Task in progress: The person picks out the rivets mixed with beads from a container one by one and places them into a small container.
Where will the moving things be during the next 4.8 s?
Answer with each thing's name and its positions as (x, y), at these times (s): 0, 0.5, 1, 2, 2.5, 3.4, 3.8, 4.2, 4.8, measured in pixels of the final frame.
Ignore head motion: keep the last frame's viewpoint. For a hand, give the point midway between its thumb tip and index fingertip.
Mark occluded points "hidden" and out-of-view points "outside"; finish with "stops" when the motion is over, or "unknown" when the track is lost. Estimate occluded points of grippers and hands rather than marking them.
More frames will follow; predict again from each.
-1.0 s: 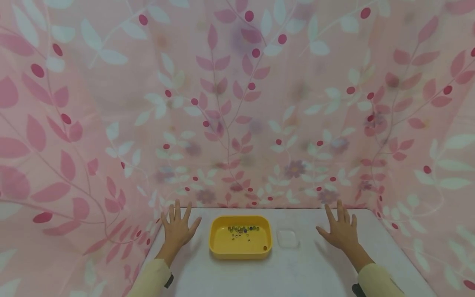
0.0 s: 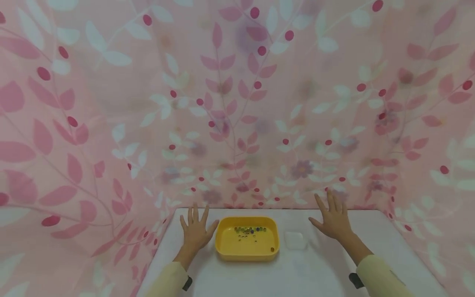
left hand: (210, 215) (225, 219) (235, 230) (234, 234) unknown
right hand: (313, 209) (302, 208) (289, 214) (266, 220) (262, 224) (252, 227) (251, 229) stops

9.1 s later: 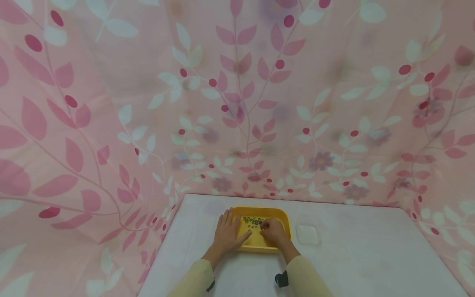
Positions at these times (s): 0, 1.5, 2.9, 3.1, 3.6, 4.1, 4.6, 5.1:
small metal rivet: hidden hidden hidden hidden hidden hidden (260, 220) (268, 213)
right hand: (258, 231) (261, 235) (263, 234) (262, 235) (261, 234) (260, 225) (259, 220) (266, 214)

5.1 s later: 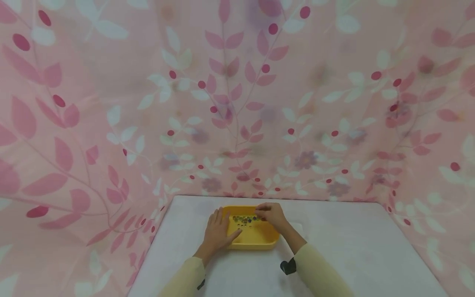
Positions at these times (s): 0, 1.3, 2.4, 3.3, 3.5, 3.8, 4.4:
small metal rivet: (256, 210) (292, 200) (299, 211) (297, 215) stops
right hand: (254, 211) (292, 199) (299, 210) (298, 215) stops

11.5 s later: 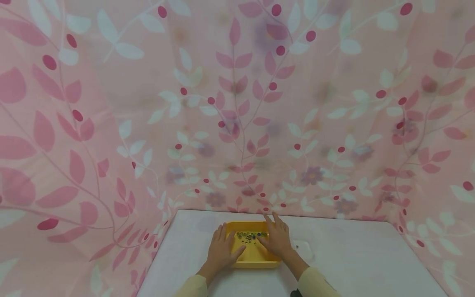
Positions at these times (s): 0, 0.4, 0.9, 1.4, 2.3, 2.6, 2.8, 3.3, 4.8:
right hand: (260, 228) (261, 223) (254, 230) (250, 238) (251, 246) stops

